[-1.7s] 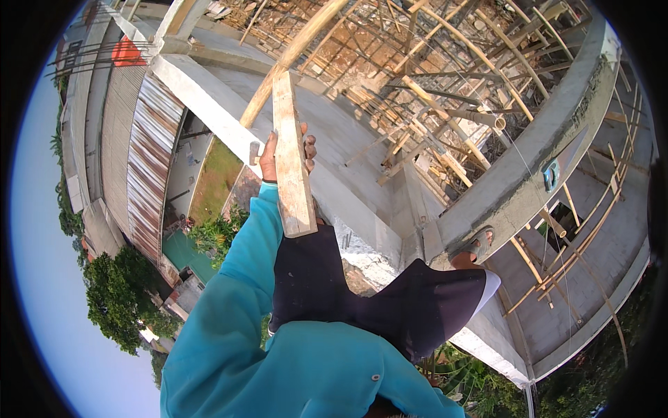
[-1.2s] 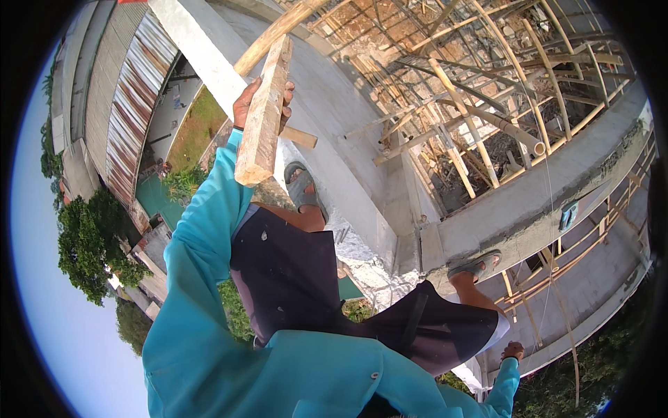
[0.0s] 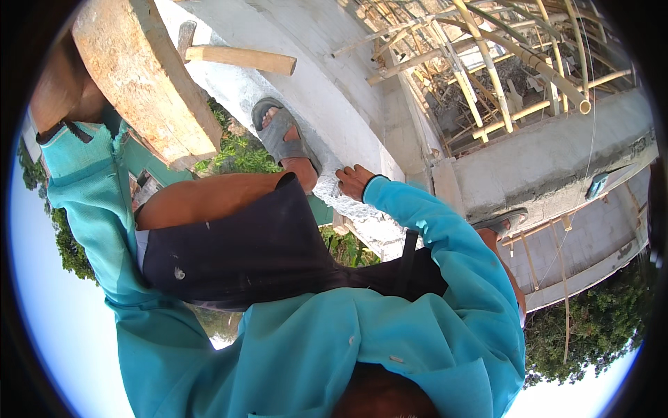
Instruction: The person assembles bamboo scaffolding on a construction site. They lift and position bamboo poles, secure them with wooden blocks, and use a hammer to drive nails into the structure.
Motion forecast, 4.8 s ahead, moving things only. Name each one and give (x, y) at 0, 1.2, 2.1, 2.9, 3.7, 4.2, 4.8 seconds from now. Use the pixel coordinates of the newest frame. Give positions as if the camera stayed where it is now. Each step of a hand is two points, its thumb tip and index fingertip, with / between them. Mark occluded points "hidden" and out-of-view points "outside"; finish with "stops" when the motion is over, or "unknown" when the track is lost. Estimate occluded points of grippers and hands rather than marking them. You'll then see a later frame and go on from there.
wooden block: (146, 78) (181, 51) (159, 40) (162, 54) (162, 54) (164, 51) (159, 21)
hatchet with wooden handle: (230, 56) (230, 56) (284, 67) (242, 6) (241, 7) outside outside
metal nail: hidden (358, 180) hidden hidden (174, 31) (171, 36) hidden
right hand: (347, 190)/(350, 186) (365, 172)/(364, 173) (277, 60)/(284, 42) (302, 48)/(305, 20) (286, 51)/(301, 29) (280, 25)/(294, 9) (338, 45)/(342, 23)

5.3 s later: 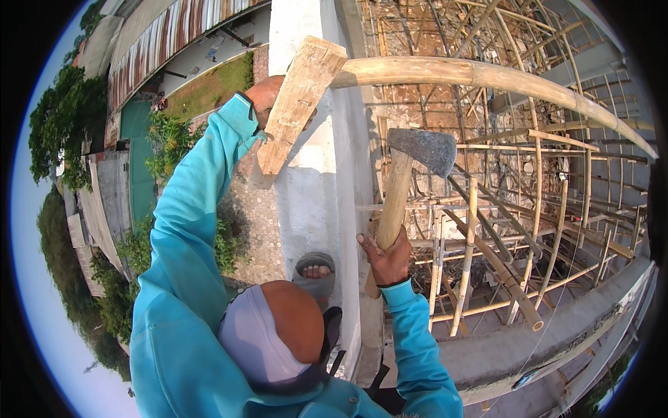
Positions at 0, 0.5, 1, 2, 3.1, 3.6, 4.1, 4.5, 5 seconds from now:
wooden block: (300, 102) (327, 117) (309, 118) (298, 116) stops
hatchet with wooden handle: (397, 193) (362, 162) (371, 188) (411, 181) (337, 89) (338, 92) (334, 133) (414, 202) (377, 300)
metal nail: hidden hidden (299, 95) (294, 96) (312, 108) stops
left hand: (309, 79)/(312, 95) (310, 99)/(323, 113) (299, 104)/(291, 108) (302, 100)/(303, 98) (312, 114)/(310, 108) (312, 116)/(312, 110) (311, 118)/(309, 111) (299, 137)/(283, 118) (338, 321)/(342, 318)
right hand: (358, 238)/(380, 224) (321, 206)/(343, 192) (345, 227)/(362, 220) (393, 230)/(404, 218) (337, 146)/(363, 123) (335, 149)/(359, 128) (338, 163)/(359, 151) (399, 240)/(417, 230) (358, 328)/(375, 318)

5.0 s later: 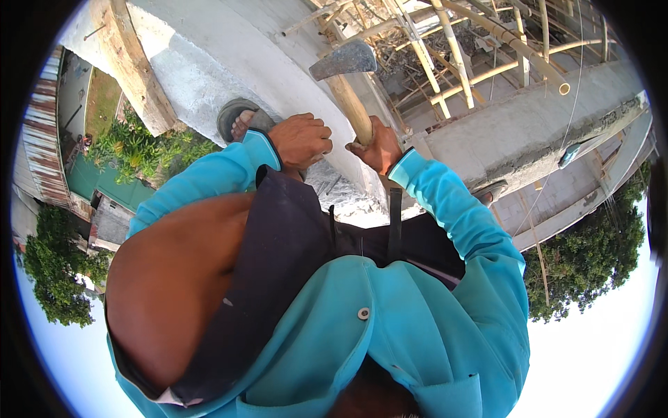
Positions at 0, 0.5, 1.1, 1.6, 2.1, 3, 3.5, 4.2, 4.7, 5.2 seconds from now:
hatchet with wooden handle: (351, 104) (345, 150) (368, 128) (381, 121) (378, 118) (367, 45) (236, 22) (109, 124) (136, 117) (151, 81)
metal nail: hidden hidden hidden hidden hidden (135, 132) (138, 86) (142, 88) (145, 89) hidden
left hand: (318, 156)/(319, 150) (315, 154)/(316, 147) (277, 208)/(277, 209) (311, 193)/(314, 196) (272, 253)/(273, 254) (126, 138)/(128, 133) (135, 90)/(137, 84) (160, 80)/(153, 80) (153, 79)/(143, 82) (155, 79)/(151, 79)
right hand: (348, 148)/(363, 126) (335, 182)/(351, 170) (357, 157)/(373, 142) (376, 153)/(389, 136) (379, 149)/(389, 131) (372, 82)/(380, 65) (259, 62)/(269, 27) (139, 134)/(139, 97) (175, 100)/(174, 71) (189, 80)/(193, 54)

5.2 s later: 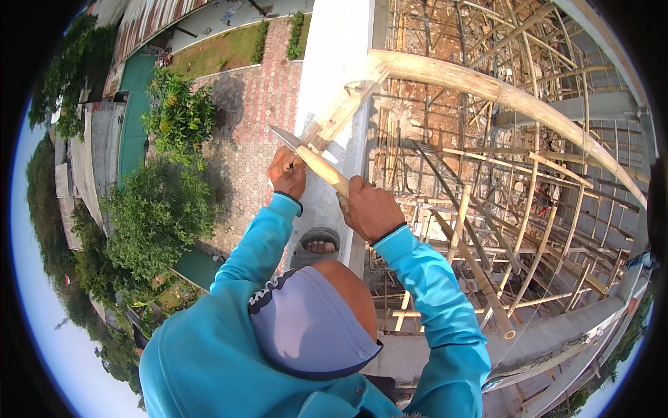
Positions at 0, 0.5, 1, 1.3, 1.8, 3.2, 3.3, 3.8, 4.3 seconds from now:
wooden block: (334, 117) (343, 111) (394, 146) (398, 186) (410, 175) (365, 92) (365, 91) (365, 89) (357, 87)
hatchet with wooden handle: (324, 169) (357, 187) (486, 176) (442, 205) (410, 242) (376, 126) (377, 127) (378, 127) (405, 154)
metal nail: (348, 91) (349, 92) (428, 153) (417, 203) hidden (376, 104) (376, 103) (380, 103) (375, 104)
left hand: (302, 154)/(301, 150) (312, 161)/(294, 138) (319, 156)/(330, 122) (346, 162)/(378, 145) (390, 45)/(397, 30) (379, 53)/(379, 47) (381, 52)/(381, 48) (378, 54)/(377, 49) (376, 56)/(373, 43)
right hand: (341, 200)/(358, 192) (360, 221)/(376, 207) (461, 205)/(480, 191) (417, 238)/(430, 217) (385, 245)/(396, 237) (365, 116)/(375, 119) (365, 116)/(375, 119) (368, 109)/(376, 118) (399, 139)/(398, 145)

